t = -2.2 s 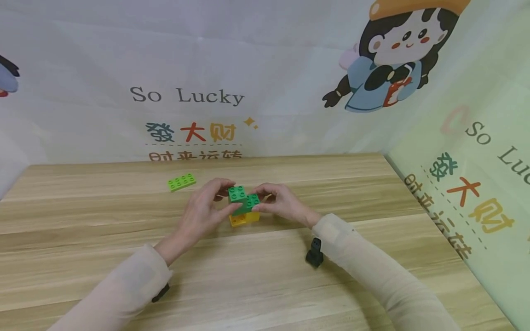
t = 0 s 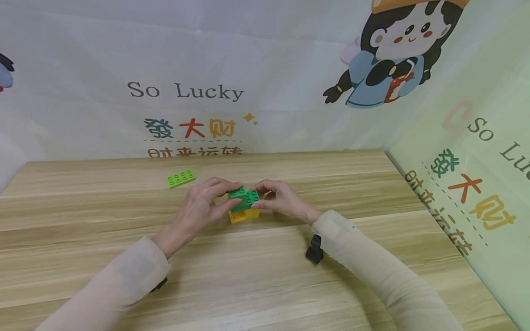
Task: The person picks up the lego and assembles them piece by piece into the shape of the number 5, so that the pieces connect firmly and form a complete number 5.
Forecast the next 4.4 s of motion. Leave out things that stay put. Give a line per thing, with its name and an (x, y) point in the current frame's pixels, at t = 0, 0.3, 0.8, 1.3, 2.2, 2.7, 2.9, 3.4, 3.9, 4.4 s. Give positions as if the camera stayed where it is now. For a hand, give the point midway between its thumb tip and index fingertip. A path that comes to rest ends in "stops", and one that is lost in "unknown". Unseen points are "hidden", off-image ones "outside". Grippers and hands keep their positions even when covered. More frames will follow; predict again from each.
left hand: (238, 192) (238, 192) (238, 192) (238, 192) (235, 189) (233, 187) (231, 187) (197, 179) (174, 180) (175, 176)

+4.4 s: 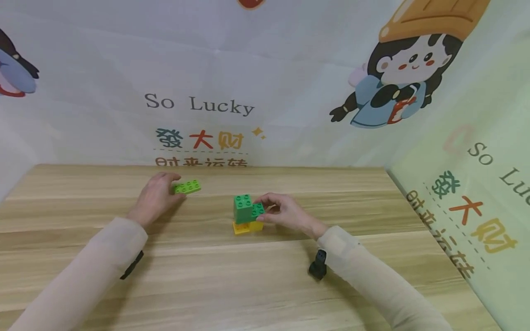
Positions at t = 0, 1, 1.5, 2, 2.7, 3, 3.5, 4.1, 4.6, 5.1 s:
lime green flat lego plate: (187, 187) (187, 188) (188, 188) (200, 185) (236, 181) (246, 186) (251, 193) stops
left hand: (181, 184) (182, 188) (184, 189) (194, 186) (228, 184) (236, 187) (242, 194) stops

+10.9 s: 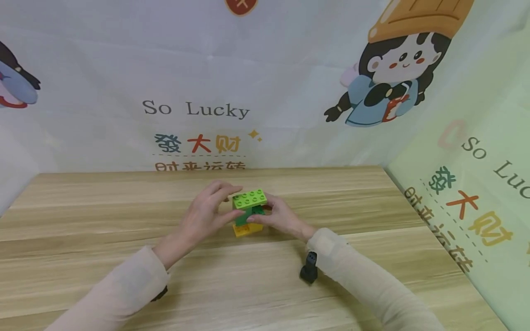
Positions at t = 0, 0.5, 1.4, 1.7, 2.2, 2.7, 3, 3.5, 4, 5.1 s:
lime green flat lego plate: (249, 199) (248, 199) (249, 199) (249, 199) (249, 199) (247, 194) (245, 191) (243, 186) (241, 181) (240, 176)
green and yellow lego assembly: (248, 219) (248, 218) (248, 218) (248, 218) (249, 218) (247, 216) (247, 214) (246, 211) (245, 208) (244, 203)
left hand: (238, 199) (229, 206) (232, 212) (233, 212) (233, 213) (233, 209) (231, 206) (230, 203) (229, 198) (229, 193)
right hand: (243, 207) (255, 205) (256, 207) (256, 207) (255, 207) (253, 205) (252, 203) (252, 201) (250, 199) (248, 196)

